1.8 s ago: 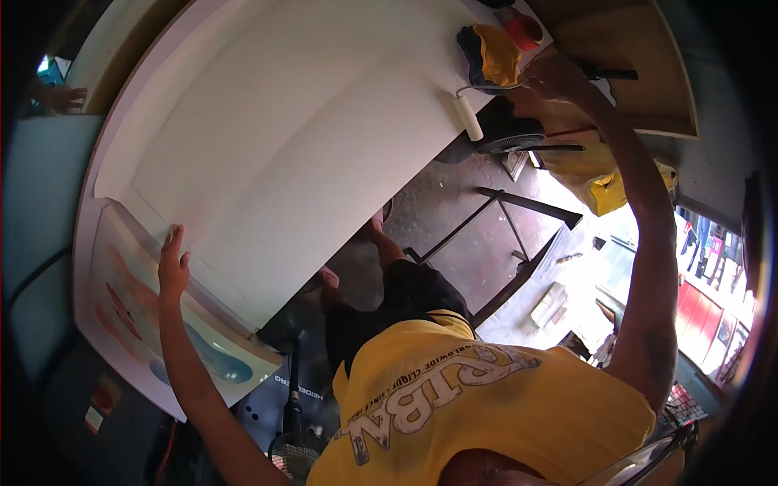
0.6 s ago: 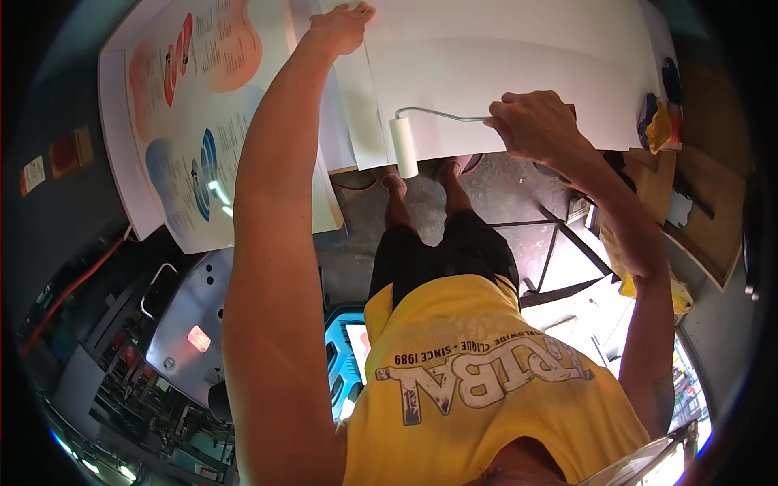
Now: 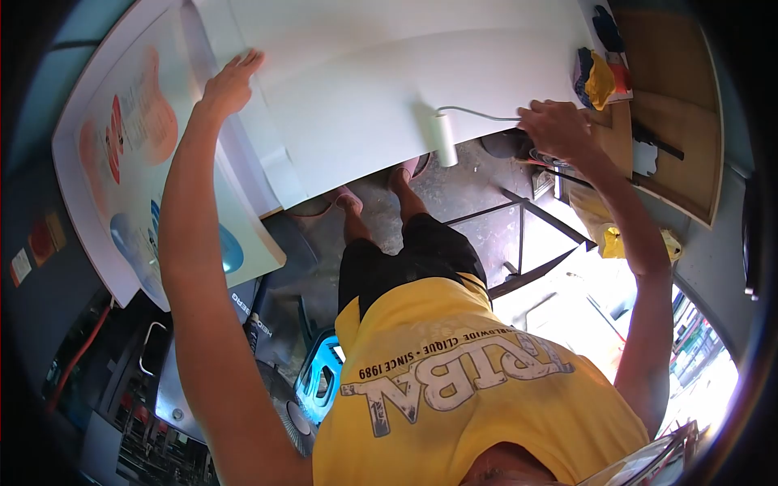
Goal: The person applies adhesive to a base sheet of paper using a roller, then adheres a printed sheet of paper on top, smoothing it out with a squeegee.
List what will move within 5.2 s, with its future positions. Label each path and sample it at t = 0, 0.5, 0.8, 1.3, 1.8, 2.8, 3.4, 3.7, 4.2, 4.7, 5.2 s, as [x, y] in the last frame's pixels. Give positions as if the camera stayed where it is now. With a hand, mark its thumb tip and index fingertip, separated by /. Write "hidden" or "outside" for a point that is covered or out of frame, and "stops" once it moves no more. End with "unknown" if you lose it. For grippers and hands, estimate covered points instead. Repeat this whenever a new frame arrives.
white paint roller with wire handle: [445, 139] [558, 112] [587, 87] [558, 49] [531, 46] [358, 70] [272, 106] [282, 86] [276, 83] [331, 196] [352, 70]
right hand: [521, 125]/[528, 119] [613, 115]/[617, 112] [647, 100]/[646, 97] [609, 34]/[611, 35] [585, 27]/[589, 27] [429, 17]/[447, 19] [330, 38]/[352, 35] [374, 77]/[389, 75] [328, 152]/[336, 153] [382, 276]/[386, 266] [397, 151]/[402, 148]

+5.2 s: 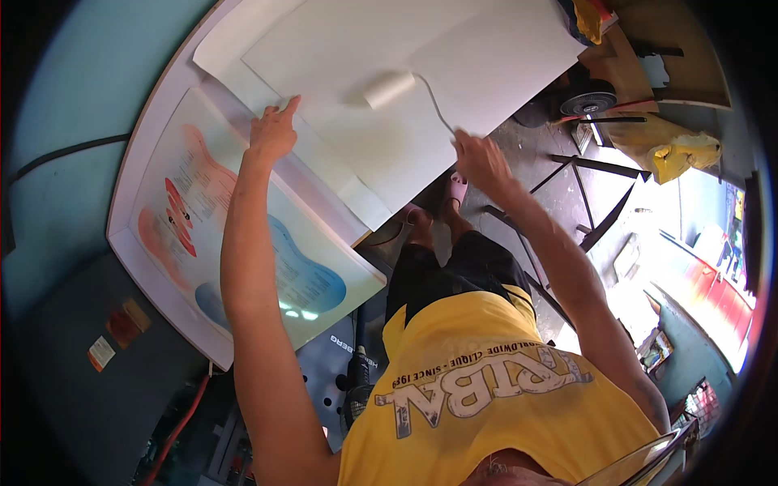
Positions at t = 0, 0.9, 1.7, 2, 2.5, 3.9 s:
white paint roller with wire handle: [390, 89] [486, 117] [529, 96] [471, 28] [483, 42] [526, 12]
right hand: [457, 145]/[459, 142] [544, 179]/[543, 172] [580, 155]/[579, 140] [532, 97]/[529, 80] [539, 107]/[540, 90] [576, 58]/[574, 52]

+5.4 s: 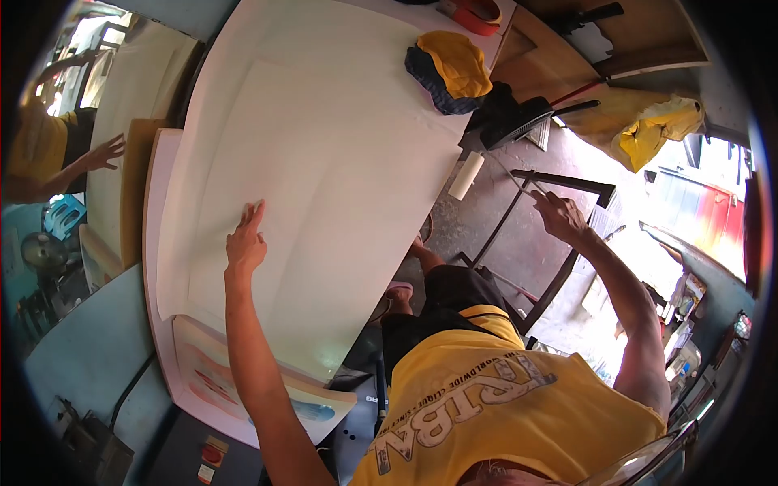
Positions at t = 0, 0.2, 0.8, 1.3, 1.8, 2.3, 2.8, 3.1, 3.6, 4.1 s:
white paint roller with wire handle: [466, 175] [398, 135] [464, 179] [446, 154] [454, 162] [457, 165] [408, 299] [539, 313] [604, 305] [595, 302]
left hand: [256, 236]/[260, 202] [254, 236]/[261, 201] [247, 237]/[260, 201] [250, 240]/[257, 199] [250, 239]/[256, 200] [251, 238]/[256, 200] [248, 257]/[236, 226] [323, 351]/[315, 341] [396, 379]/[388, 381] [405, 370]/[393, 373]
right hand: [538, 206]/[532, 189] [484, 168]/[478, 151] [530, 210]/[527, 197] [500, 210]/[500, 202] [487, 228]/[488, 227] [478, 231]/[477, 231] [445, 345]/[443, 339] [523, 367]/[525, 360] [587, 342]/[586, 341] [579, 340]/[585, 337]

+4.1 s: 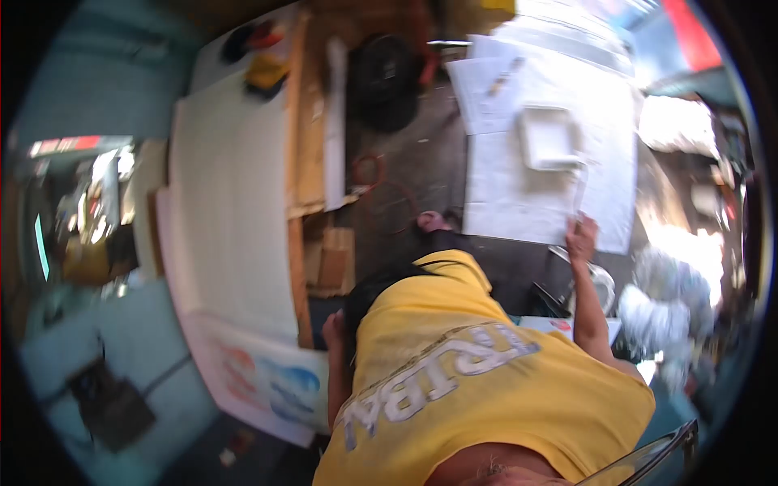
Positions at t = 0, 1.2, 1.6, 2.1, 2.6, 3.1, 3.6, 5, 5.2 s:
printed sheet with blue and red designs: [258, 219] [257, 234] [213, 242] [200, 225] [219, 223] [218, 221] [223, 227] stops
yellow and navy cloth pad: [266, 75] [266, 75] [266, 75] [266, 75] [266, 75] [266, 75] [273, 68] [213, 220] [209, 172]
left hand: [342, 309]/[341, 318] [291, 316]/[297, 307] [247, 293]/[236, 294] [208, 271]/[193, 272] [227, 260]/[211, 255] [231, 261]/[217, 256] [232, 260]/[216, 255] [226, 261]/[215, 263] [226, 261]/[217, 263]
right hand: [572, 219]/[581, 213] [241, 167]/[259, 170] [181, 183]/[190, 188] [184, 193]/[177, 185] [207, 148]/[198, 136] [230, 156]/[219, 140] [271, 76]/[267, 67] [218, 222]/[205, 222] [212, 174]/[198, 174]

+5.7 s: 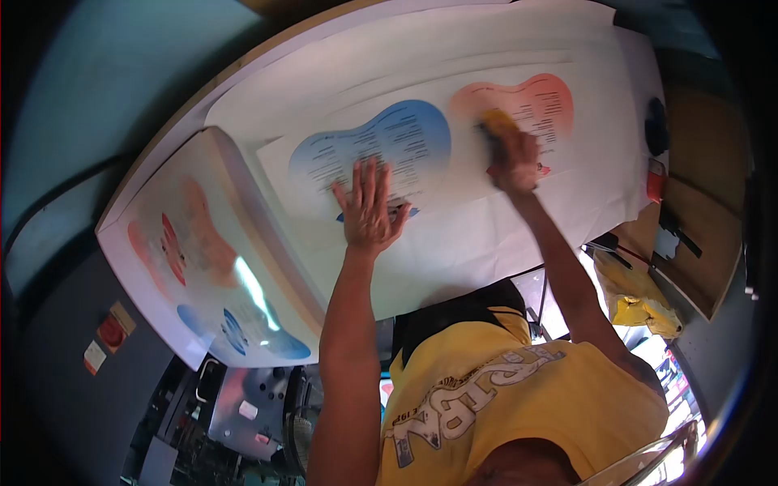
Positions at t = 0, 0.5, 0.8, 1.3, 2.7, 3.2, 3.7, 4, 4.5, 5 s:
yellow and navy cloth pad: [498, 134] [496, 101] [576, 76] [567, 66] [436, 91] [532, 91] [404, 126] [551, 120] [513, 149] [516, 141]
right hand: [496, 146]/[500, 123] [497, 115]/[502, 87] [574, 82]/[579, 64] [570, 74]/[572, 56] [429, 108]/[433, 81] [521, 91]/[532, 73] [406, 139]/[398, 112] [548, 126]/[558, 104] [513, 157]/[516, 134] [522, 155]/[517, 130]

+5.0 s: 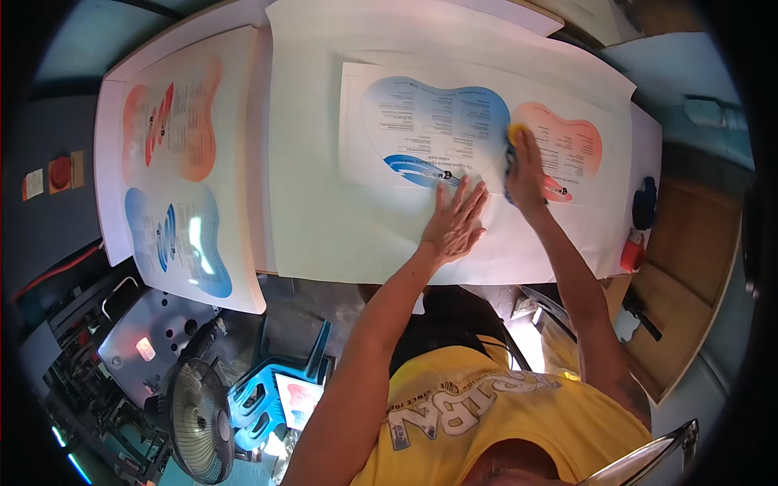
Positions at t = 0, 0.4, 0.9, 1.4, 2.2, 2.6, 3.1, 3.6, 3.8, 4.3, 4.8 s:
yellow and navy cloth pad: [515, 146] [404, 118] [303, 143] [499, 119] [306, 65] [361, 92] [340, 73] [340, 123] [335, 139] [332, 104] [347, 66]
left hand: [483, 232]/[486, 194] [478, 230]/[482, 195] [483, 231]/[486, 192] [434, 180]/[428, 145] [432, 182]/[430, 151] [432, 180]/[427, 146] [431, 177]/[425, 141] [435, 182]/[428, 148] [430, 178]/[423, 146] [429, 178]/[422, 143] [436, 175]/[414, 141]
right hand: [517, 160]/[520, 132] [411, 133]/[402, 107] [308, 153]/[297, 132] [505, 128]/[507, 100] [315, 75]/[306, 51] [374, 100]/[356, 81] [348, 86]/[337, 76] [344, 133]/[333, 128] [341, 149]/[330, 149] [337, 115]/[331, 108] [345, 76]/[339, 64]

